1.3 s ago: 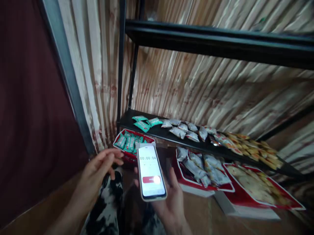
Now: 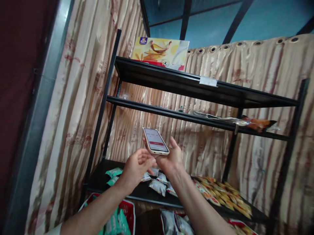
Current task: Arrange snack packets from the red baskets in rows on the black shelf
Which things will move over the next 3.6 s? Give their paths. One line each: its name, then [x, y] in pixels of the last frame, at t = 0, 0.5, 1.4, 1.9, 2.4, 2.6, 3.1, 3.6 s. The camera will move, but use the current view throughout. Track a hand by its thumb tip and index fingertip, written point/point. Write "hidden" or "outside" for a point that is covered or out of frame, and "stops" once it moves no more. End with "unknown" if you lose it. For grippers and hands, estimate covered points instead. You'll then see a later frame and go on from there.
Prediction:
smartphone in a pale case: [156, 141] [152, 124] [142, 103] [142, 101] [142, 98] [142, 98] [142, 100] [141, 101]
left hand: [159, 158]/[152, 155] [152, 131]/[145, 129] [140, 102]/[136, 101] [137, 100]/[134, 99] [137, 97]/[134, 97] [137, 96]/[134, 96] [139, 98]/[136, 98] [139, 99]/[138, 100]
right hand: [169, 137]/[153, 133] [163, 122]/[149, 120] [151, 97]/[142, 97] [148, 95]/[140, 96] [149, 95]/[145, 96] [149, 95]/[144, 96] [147, 98]/[144, 100] [146, 101]/[143, 103]

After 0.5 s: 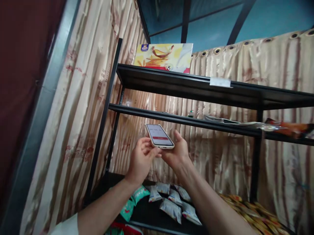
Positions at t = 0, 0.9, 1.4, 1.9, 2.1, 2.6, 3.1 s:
smartphone in a pale case: [159, 136] [146, 110] [146, 108] [146, 105] [145, 105] [146, 107] [145, 108]
left hand: [161, 146]/[151, 141] [144, 110]/[139, 109] [140, 108]/[137, 106] [141, 104]/[137, 104] [140, 103]/[137, 103] [143, 105]/[140, 105] [142, 107]/[141, 107]
right hand: [172, 132]/[156, 130] [156, 103]/[146, 104] [152, 102]/[143, 103] [154, 101]/[149, 103] [153, 102]/[148, 103] [151, 105]/[148, 107] [150, 108]/[147, 111]

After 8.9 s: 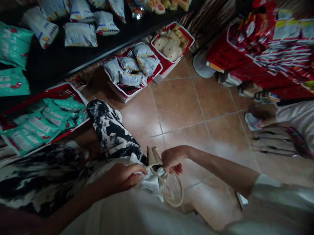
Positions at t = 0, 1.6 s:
left hand: [141, 175]/[145, 176] [139, 187]/[132, 189]
right hand: [167, 174]/[174, 176] [178, 170]/[182, 172]

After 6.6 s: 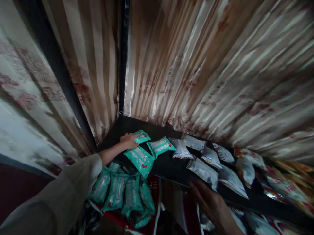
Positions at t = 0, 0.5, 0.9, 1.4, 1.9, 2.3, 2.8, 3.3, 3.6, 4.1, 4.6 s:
green snack packet: [140, 136] [135, 127] [129, 125] [128, 118] [134, 119] [131, 114] [131, 109] [126, 107] stops
left hand: [139, 143]/[139, 136] [136, 132]/[134, 127] [126, 131]/[128, 129] [131, 124]/[130, 124] [134, 126]/[131, 122] [129, 124]/[125, 116] [129, 125]/[130, 119] [128, 124]/[128, 119] [128, 129]/[130, 127] [128, 157]/[131, 146] [135, 164]/[138, 157]
right hand: [183, 168]/[182, 163] [141, 123]/[136, 120] [139, 123]/[139, 122] [132, 123]/[133, 124] [134, 124]/[136, 124] [133, 121]/[134, 121] [135, 116]/[135, 117] unknown

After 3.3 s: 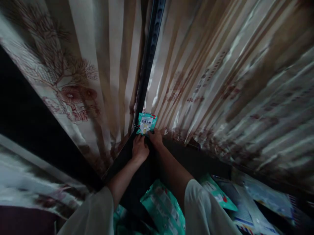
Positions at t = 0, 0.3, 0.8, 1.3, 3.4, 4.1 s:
green snack packet: [217, 193] [217, 193] [217, 193] [205, 198] [144, 133] [141, 132]
left hand: [144, 145]/[145, 137] [145, 153]/[148, 149] [147, 215]/[151, 190] outside/[166, 223] [138, 145]/[135, 131] [137, 152]/[135, 137]

